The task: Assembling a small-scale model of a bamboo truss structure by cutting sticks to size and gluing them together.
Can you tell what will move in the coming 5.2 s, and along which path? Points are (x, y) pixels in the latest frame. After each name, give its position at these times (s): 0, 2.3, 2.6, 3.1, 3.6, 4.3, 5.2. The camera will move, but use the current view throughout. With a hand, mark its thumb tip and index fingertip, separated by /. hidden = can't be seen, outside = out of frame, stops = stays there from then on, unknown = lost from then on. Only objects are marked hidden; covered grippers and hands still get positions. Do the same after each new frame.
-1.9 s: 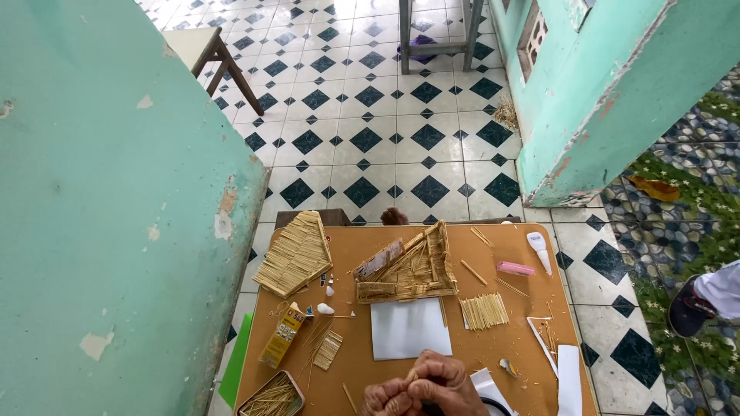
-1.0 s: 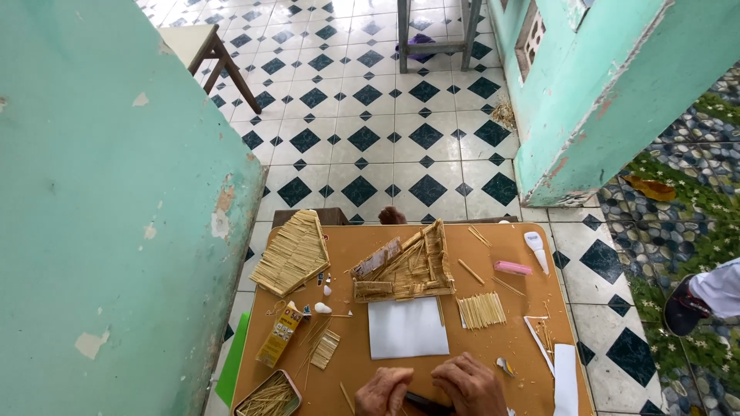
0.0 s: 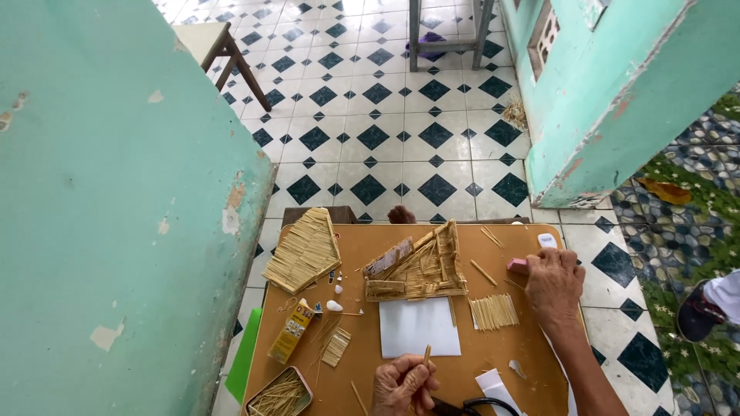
small bundle of bamboo sticks: (427, 356) hidden hidden hidden (457, 389) (456, 393) (442, 384)
pink oblong block: (519, 266) (452, 404) (461, 377) (463, 389) (498, 357) (496, 318) (527, 266)
left hand: (427, 365)/(434, 368) outside/(483, 405) (456, 397)/(460, 395) (455, 394)/(463, 394) (454, 402)/(460, 411) (451, 400)/(458, 414) (444, 385)/(446, 386)
right hand: (530, 272)/(530, 264) outside (460, 390)/(459, 386) (462, 389)/(449, 385) (488, 366)/(499, 359) (507, 321)/(485, 315) (446, 394)/(441, 370)

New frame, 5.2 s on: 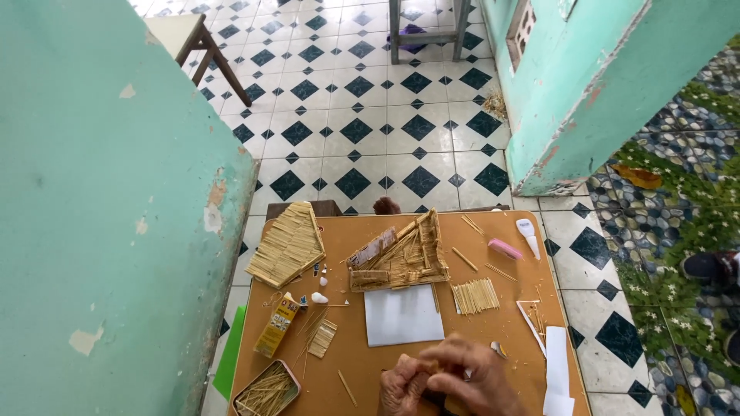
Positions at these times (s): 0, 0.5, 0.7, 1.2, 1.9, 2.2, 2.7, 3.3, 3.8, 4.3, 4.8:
small bundle of bamboo sticks: (425, 367) (428, 368) (429, 368) (431, 368) (436, 366) (437, 365) (440, 363) (431, 373) (443, 363) (416, 341) (396, 336)
left hand: (429, 369)/(430, 370) (430, 368)/(440, 356) (403, 360)/(411, 347) (430, 372)/(434, 356) (439, 379)/(443, 372) (424, 366)/(427, 349) (435, 364)/(441, 347) (439, 384)/(454, 378) (443, 370)/(449, 377) (415, 350)/(425, 354) (396, 345)/(408, 346)
right hand: (429, 376)/(424, 354) (433, 368)/(432, 363) (435, 361)/(432, 358) (433, 370)/(435, 366) (433, 379)/(431, 368) (441, 368)/(441, 362) (440, 364)/(441, 364) (441, 376)/(433, 372) (450, 365)/(440, 356) (461, 401)/(465, 392) (466, 401)/(465, 388)

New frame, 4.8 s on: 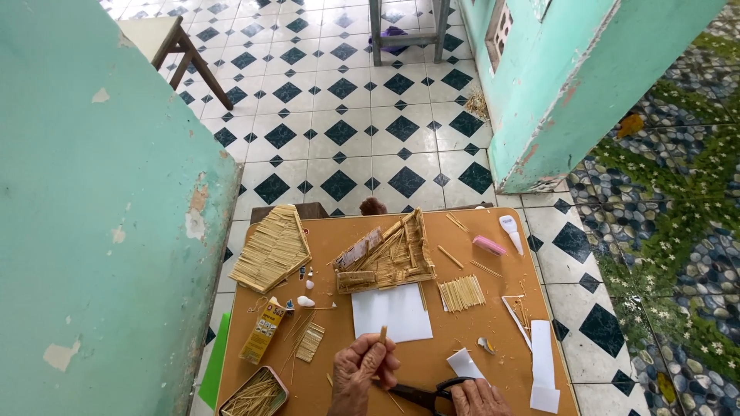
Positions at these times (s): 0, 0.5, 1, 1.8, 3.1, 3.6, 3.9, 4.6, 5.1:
black scissors: (430, 399) (478, 375) (533, 363) (502, 330) (538, 306) (519, 284) (510, 265) (483, 254) (485, 264)
small bundle of bamboo sticks: (383, 336) (400, 339) (448, 363) (457, 368) (473, 356) (460, 345) (454, 336) (413, 252) (423, 256)
left hand: (383, 345)/(395, 346) (399, 347)/(411, 352) (441, 366)/(451, 374) (457, 375)/(458, 386) (472, 361)/(473, 378) (460, 349)/(473, 350) (452, 345)/(460, 352) (407, 255)/(418, 266) (419, 258)/(428, 260)
right hand: (454, 399)/(453, 385) (488, 403)/(489, 381) (465, 381)/(474, 354) (458, 377)/(467, 366) (479, 366)/(484, 354) (464, 353)/(480, 340) (461, 343)/(475, 327) (442, 320)/(457, 292) (445, 325)/(460, 303)

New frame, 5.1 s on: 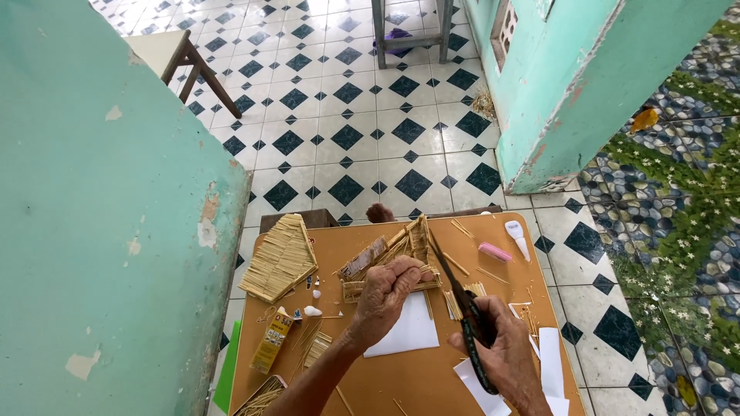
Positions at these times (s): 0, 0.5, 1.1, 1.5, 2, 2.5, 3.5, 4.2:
black scissors: (465, 304) (456, 310) (463, 306) (467, 312) (480, 315) (483, 317) (474, 307) (496, 299)
small bundle of bamboo sticks: (425, 269) (429, 268) (445, 277) (449, 280) (462, 282) (466, 284) (453, 276) (477, 256)
left hand: (421, 271)/(430, 273) (423, 270)/(430, 279) (441, 278)/(441, 293) (445, 282)/(452, 295) (458, 286)/(465, 300) (463, 286)/(471, 300) (448, 276)/(456, 287) (473, 258)/(480, 267)
right hand: (450, 337)/(465, 313) (444, 348)/(460, 318) (451, 352)/(471, 315) (455, 352)/(468, 320) (457, 343)/(482, 325) (453, 349)/(483, 335) (459, 332)/(485, 326) (487, 312)/(495, 306)

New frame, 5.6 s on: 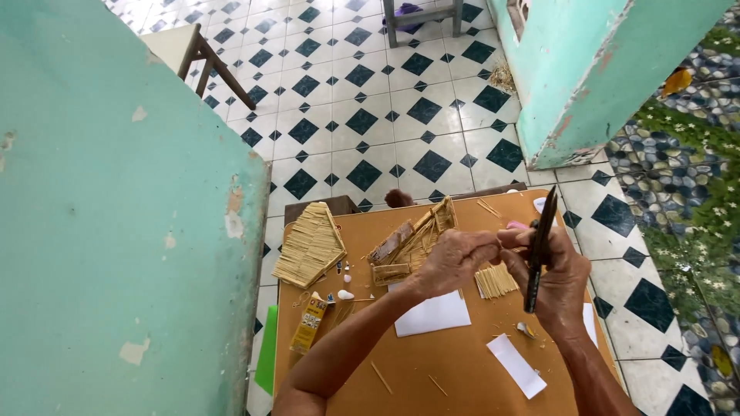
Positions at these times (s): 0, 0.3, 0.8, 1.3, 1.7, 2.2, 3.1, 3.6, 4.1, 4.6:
black scissors: (540, 240) (529, 241) (526, 237) (540, 249) (537, 250) (532, 260) (530, 300) (524, 304) (527, 306) (543, 316)
small bundle of bamboo sticks: (499, 240) (499, 243) (486, 249) (467, 261) (465, 263) (462, 268) (472, 277) (487, 284) (494, 293) (514, 295)
left hand: (497, 249)/(503, 254) (499, 246)/(491, 257) (480, 252)/(478, 262) (481, 274)/(471, 235) (469, 278)/(474, 257) (468, 275)/(474, 260) (474, 280)/(483, 291) (488, 294)/(495, 302) (492, 298)/(502, 304) (512, 301)/(517, 311)
right hand: (500, 253)/(520, 238) (498, 252)/(519, 237) (489, 258)/(504, 242) (486, 267)/(493, 261) (485, 272)/(499, 261) (476, 279)/(494, 272) (514, 306)/(509, 303) (519, 343)/(532, 319) (525, 347)/(531, 308) (537, 335)/(555, 328)

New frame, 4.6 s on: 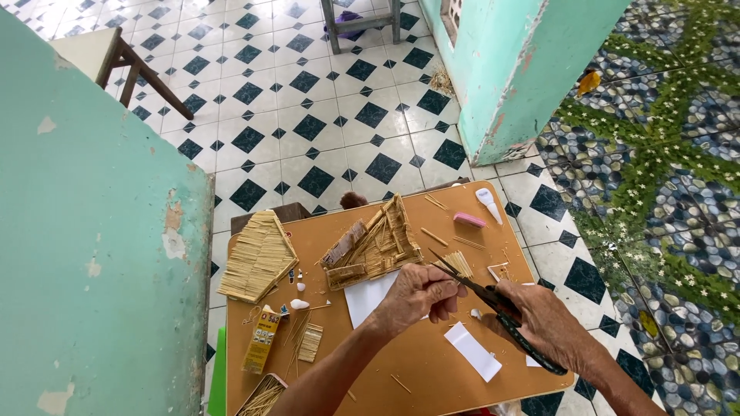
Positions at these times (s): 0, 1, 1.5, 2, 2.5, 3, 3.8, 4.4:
black scissors: (489, 298) (529, 298) (517, 331) (515, 335) (434, 340) (369, 327) stops
small bundle of bamboo sticks: (459, 281) (474, 281) (386, 294) (385, 346) (430, 331) (360, 338) stops
small silver and yellow scrap: (476, 314) (476, 314) (476, 314) (476, 314) (476, 314) (476, 314) (477, 310) (439, 389)
left hand: (457, 287)/(464, 296) (473, 286)/(478, 297) (388, 299)/(399, 306) (394, 345)/(404, 352) (427, 337)/(434, 345) (353, 328)/(366, 333) (348, 329)/(361, 335) (357, 329)/(369, 333)
right hand: (485, 317)/(500, 309) (517, 307)/(528, 307) (515, 364)/(532, 343) (509, 367)/(535, 360) (448, 375)/(457, 348) (465, 363)/(480, 336) (482, 313)/(489, 309) (461, 363)/(478, 343)

